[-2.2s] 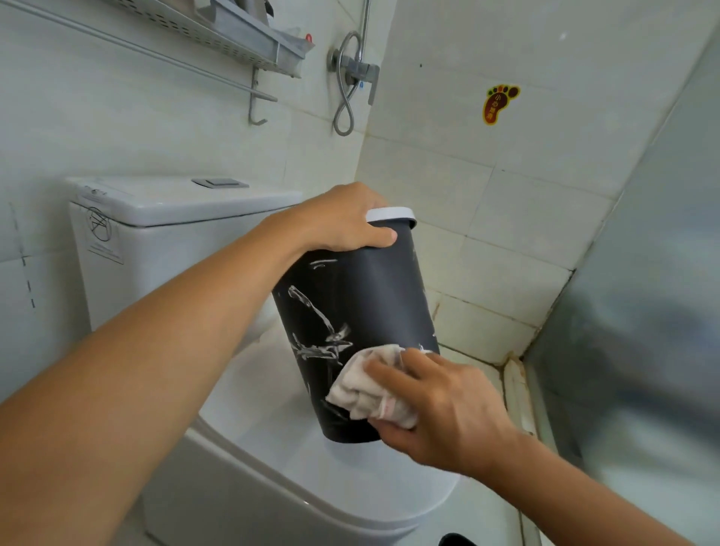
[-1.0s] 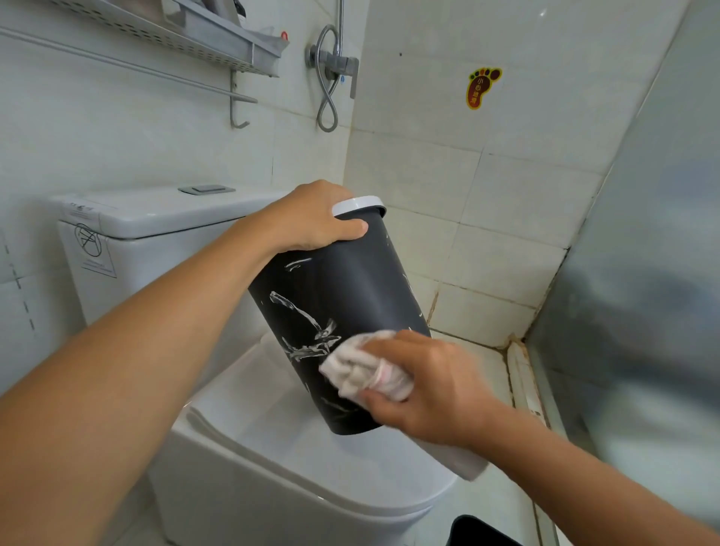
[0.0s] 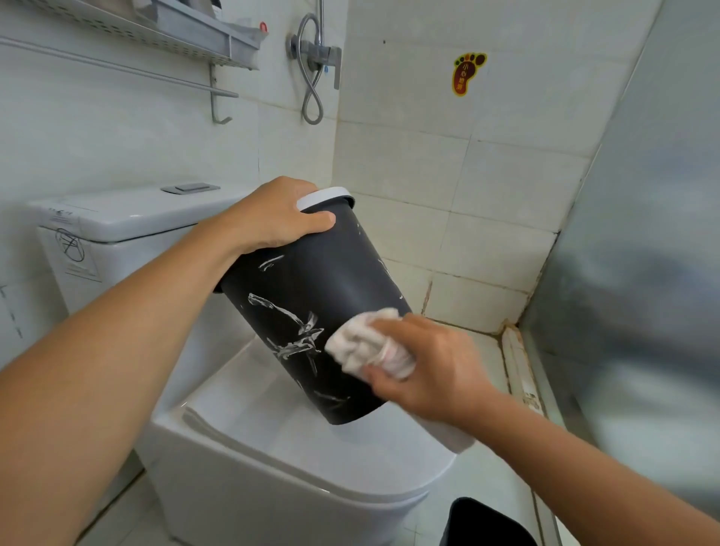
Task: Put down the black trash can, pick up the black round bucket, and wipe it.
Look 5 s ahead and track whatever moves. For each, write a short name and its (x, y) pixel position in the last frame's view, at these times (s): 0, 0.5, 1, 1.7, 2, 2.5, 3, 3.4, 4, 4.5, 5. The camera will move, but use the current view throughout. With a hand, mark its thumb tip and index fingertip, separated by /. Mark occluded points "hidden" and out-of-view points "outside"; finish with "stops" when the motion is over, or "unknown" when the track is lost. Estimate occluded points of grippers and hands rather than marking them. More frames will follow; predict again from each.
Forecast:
black round bucket with white rim: (317, 304) (316, 306) (315, 303) (323, 302) (320, 303) (320, 296) (312, 297) (331, 304) (345, 319) (357, 322) (352, 325)
white cloth: (371, 346) (390, 330) (409, 326) (389, 360) (388, 337) (377, 369) (409, 341) (427, 329) (420, 332) (409, 246) (383, 281)
left hand: (333, 216)/(315, 222) (332, 216)/(314, 224) (332, 216)/(314, 224) (336, 215)/(315, 224) (335, 214)/(314, 224) (328, 212)/(305, 224) (320, 213)/(299, 224) (336, 217)/(313, 228) (366, 207)/(351, 211) (369, 200)/(367, 215) (364, 212)/(364, 212)
right hand: (366, 368)/(368, 327) (384, 346)/(390, 312) (395, 325)/(408, 303) (383, 385)/(390, 344) (379, 362)/(391, 328) (373, 397)/(380, 355) (399, 356)/(413, 331) (416, 330)/(426, 317) (408, 339)/(414, 308) (401, 240)/(408, 210) (376, 305)/(377, 263)

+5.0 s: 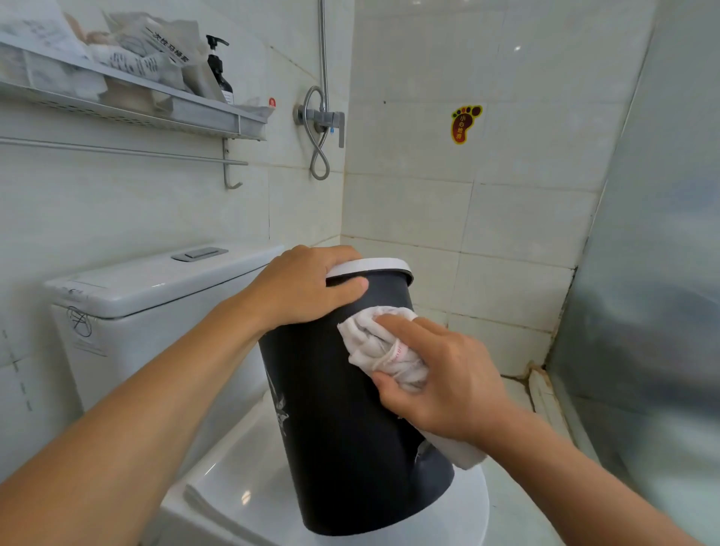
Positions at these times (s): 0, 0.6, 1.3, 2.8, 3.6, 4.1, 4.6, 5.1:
black round bucket with white rim: (354, 394) (354, 397) (329, 381) (330, 383) (328, 382) (326, 384) (324, 390) (327, 397)
white cloth: (384, 348) (409, 315) (384, 393) (413, 424) (411, 412) (403, 422) (380, 415) (388, 375)
left hand: (363, 276)/(364, 274) (364, 279)/(372, 270) (336, 273)/(340, 270) (331, 275)/(324, 285) (337, 273)/(316, 290) (353, 268)/(329, 279) (365, 289)/(319, 278) (365, 275)/(318, 283)
right hand: (378, 375)/(377, 329) (394, 319)/(400, 287) (382, 422)/(370, 374) (407, 451)/(404, 401) (404, 439)/(405, 398) (393, 452)/(390, 404) (373, 447)/(370, 402) (374, 395)/(381, 359)

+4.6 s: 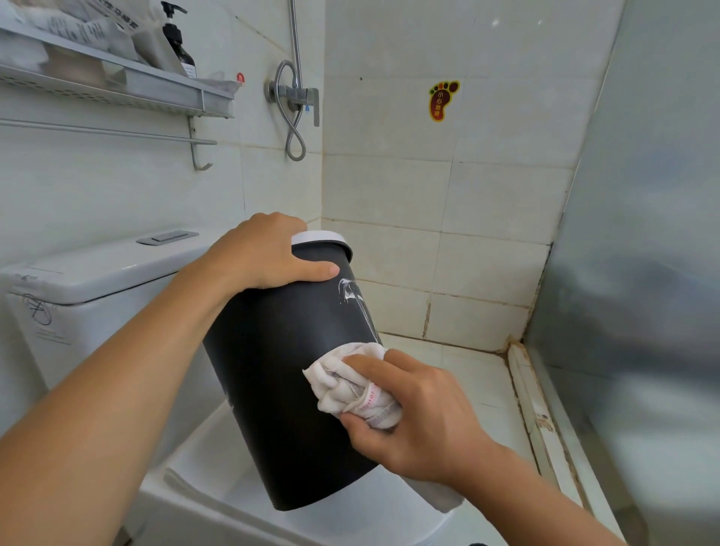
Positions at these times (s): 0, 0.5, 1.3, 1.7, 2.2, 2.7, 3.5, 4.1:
white cloth: (352, 386) (359, 348) (340, 340) (337, 348) (342, 346) (371, 293) (367, 289) (378, 312)
left hand: (337, 265)/(290, 256) (336, 251)/(288, 260) (313, 247)/(271, 262) (306, 241)/(264, 263) (309, 245)/(267, 264) (313, 250)/(272, 267) stops
right hand: (346, 417)/(343, 375) (345, 368)/(352, 332) (329, 363)/(333, 325) (330, 372)/(330, 331) (334, 363)/(340, 329) (355, 280)/(360, 276) (352, 273)/(367, 282) (364, 304)/(368, 299)

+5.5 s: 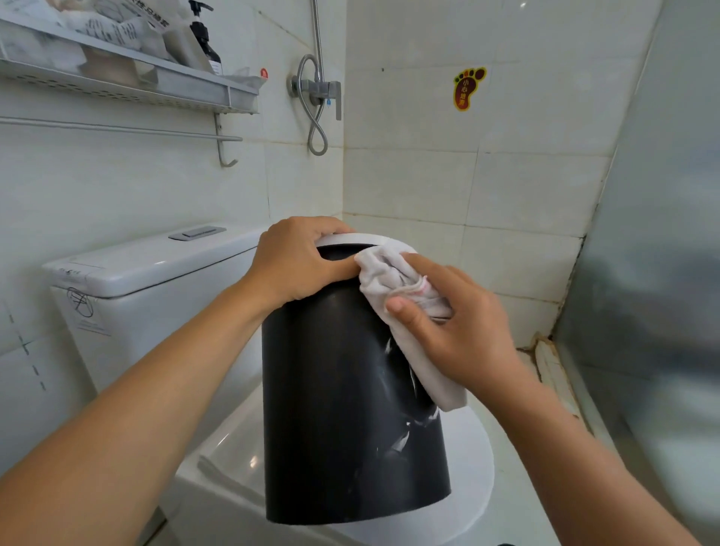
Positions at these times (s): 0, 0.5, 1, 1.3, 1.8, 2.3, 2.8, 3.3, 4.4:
black round bucket with white rim: (353, 379) (338, 366) (336, 378) (337, 378) (336, 376) (351, 382) (365, 399) (354, 392) (349, 380)
white cloth: (403, 295) (388, 378) (382, 415) (363, 454) (367, 404) (383, 375) (448, 312) (409, 339) (409, 338)
left hand: (366, 257)/(356, 245) (354, 251)/(339, 248) (366, 279)/(349, 237) (372, 275)/(348, 237) (367, 271)/(347, 248) (372, 277)/(354, 251) (393, 287)/(377, 256) (372, 276)/(355, 252) (370, 265)/(348, 248)
right hand: (394, 299)/(408, 252) (393, 418)/(387, 354) (379, 467)/(380, 400) (379, 510)/(366, 444) (371, 448)/(369, 386) (381, 420)/(383, 360) (434, 311)/(443, 293) (403, 361)/(406, 316) (397, 355)/(402, 321)

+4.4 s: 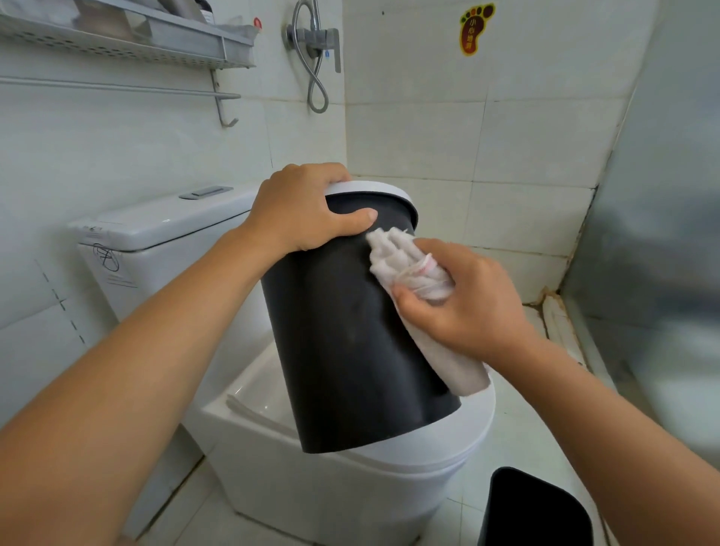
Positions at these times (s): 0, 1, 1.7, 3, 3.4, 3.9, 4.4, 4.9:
black round bucket with white rim: (357, 317) (362, 331) (367, 329) (381, 302) (378, 306) (370, 309) (359, 305) (363, 311)
white cloth: (411, 274) (405, 255) (457, 258) (488, 230) (449, 231) (421, 232) (374, 345) (412, 280)
left hand: (372, 208)/(351, 195) (361, 219)/(351, 200) (368, 219)/(355, 199) (384, 199)/(389, 181) (400, 194)/(375, 195) (384, 194)/(366, 187) (372, 196)/(340, 206) (377, 202)/(324, 201)
right hand: (400, 289)/(404, 259) (392, 265)/(395, 233) (442, 246)/(449, 248) (471, 215)/(478, 217) (435, 227)/(443, 203) (409, 244)/(423, 204) (383, 385)/(370, 335) (399, 301)/(405, 260)

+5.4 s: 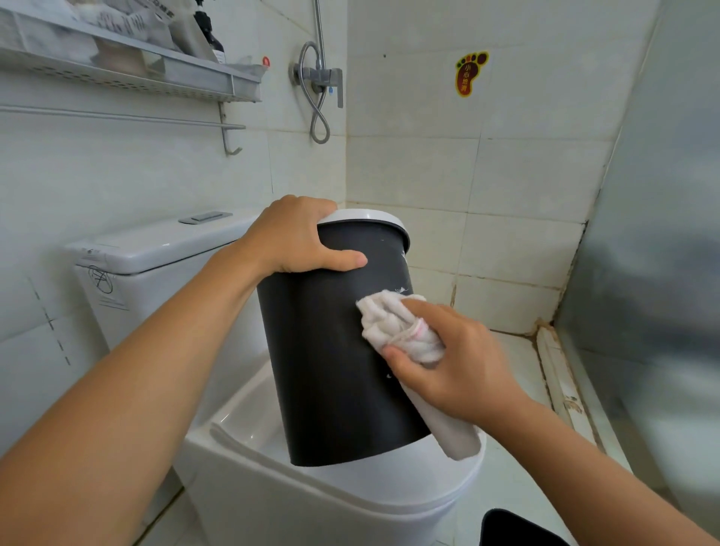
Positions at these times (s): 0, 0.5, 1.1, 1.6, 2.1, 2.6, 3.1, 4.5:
black round bucket with white rim: (341, 335) (352, 342) (337, 331) (334, 330) (356, 351) (347, 340) (354, 353) (326, 337)
white cloth: (401, 332) (397, 340) (394, 362) (386, 397) (436, 283) (392, 324) (448, 289) (377, 336)
left hand: (363, 257)/(312, 234) (375, 259)/(321, 230) (358, 248)/(306, 236) (354, 243)/(303, 239) (378, 267)/(327, 245) (364, 252)/(317, 240) (362, 264)/(333, 254) (370, 258)/(321, 228)
right hand: (389, 352)/(393, 310) (391, 371)/(392, 318) (391, 394)/(385, 347) (390, 434)/(376, 390) (421, 283)/(430, 266) (383, 348)/(383, 310) (431, 282)/(441, 286) (366, 359)/(370, 315)

